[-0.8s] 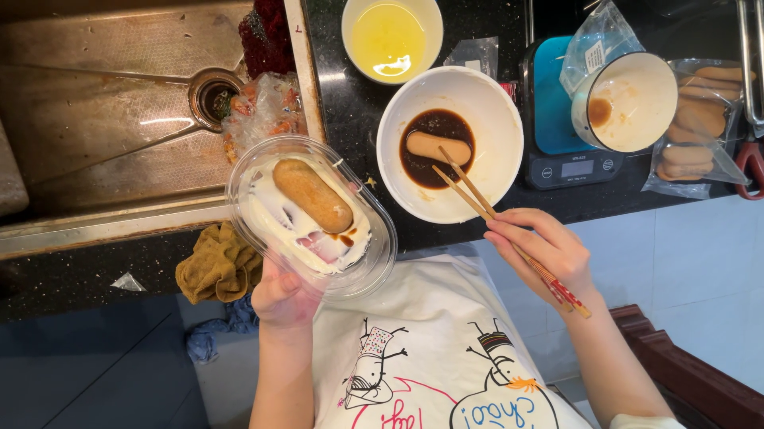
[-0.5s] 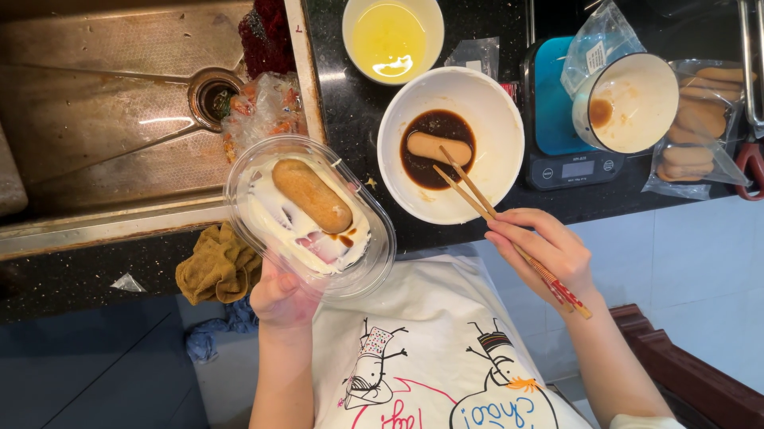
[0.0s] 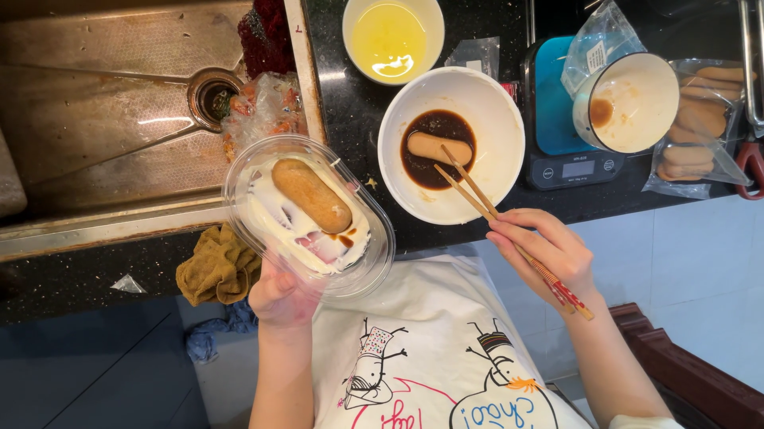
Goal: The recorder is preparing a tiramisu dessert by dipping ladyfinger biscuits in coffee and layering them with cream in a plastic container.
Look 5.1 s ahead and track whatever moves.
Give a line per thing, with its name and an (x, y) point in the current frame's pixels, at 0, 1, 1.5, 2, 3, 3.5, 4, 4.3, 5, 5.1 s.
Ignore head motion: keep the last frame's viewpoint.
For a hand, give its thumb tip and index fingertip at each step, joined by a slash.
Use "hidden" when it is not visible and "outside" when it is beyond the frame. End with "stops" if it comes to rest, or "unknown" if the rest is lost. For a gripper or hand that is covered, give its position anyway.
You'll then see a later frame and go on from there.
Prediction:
clear plastic dessert container: (309, 217) (314, 220) (313, 222) (307, 224) (334, 206) (371, 216) (389, 229) (400, 228) (406, 224) (418, 224)
pair of wooden chopsticks: (513, 237) (511, 238) (523, 206) (516, 188) (572, 189) (589, 204) (518, 283) (458, 350) (564, 341) (600, 307)
ladyfinger biscuit: (439, 148) (439, 148) (441, 140) (436, 145) (461, 146) (471, 147) (420, 197) (374, 242) (383, 234) (396, 234)
left hand: (288, 283)/(302, 198) (294, 286)/(302, 200) (292, 288)/(303, 202) (287, 292)/(296, 202) (317, 272)/(329, 188) (360, 285)/(361, 201) (394, 301)/(371, 196) (402, 300)/(394, 217) (401, 298)/(409, 229) (410, 297)/(418, 218)
right hand: (492, 231)/(496, 222) (490, 235)/(494, 224) (500, 203)/(504, 189) (493, 190)/(484, 171) (562, 181)/(559, 173) (585, 193)/(585, 187) unknown

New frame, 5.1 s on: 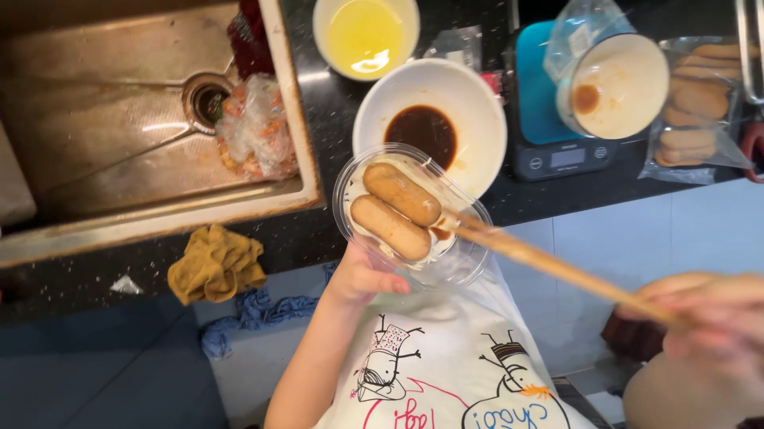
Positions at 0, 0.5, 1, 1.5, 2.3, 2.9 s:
clear plastic dessert container: (412, 216) (529, 199) (605, 195) (620, 182) (596, 181) (575, 186)
pair of wooden chopsticks: (609, 292) (747, 251) (733, 261) (696, 211) (670, 192) (667, 189)
ladyfinger biscuit: (390, 228) (511, 201) (599, 193) (609, 181) (584, 179) (562, 184)
left hand: (406, 291)/(413, 210) (520, 268)/(522, 173) (618, 251)/(586, 163) (625, 238)/(602, 155) (602, 237)/(580, 158) (568, 247)/(557, 165)
right hand: (704, 331)/(694, 313) outside (758, 255)/(740, 253) (738, 215)/(697, 211) (709, 193)/(675, 189) (702, 190)/(670, 184)

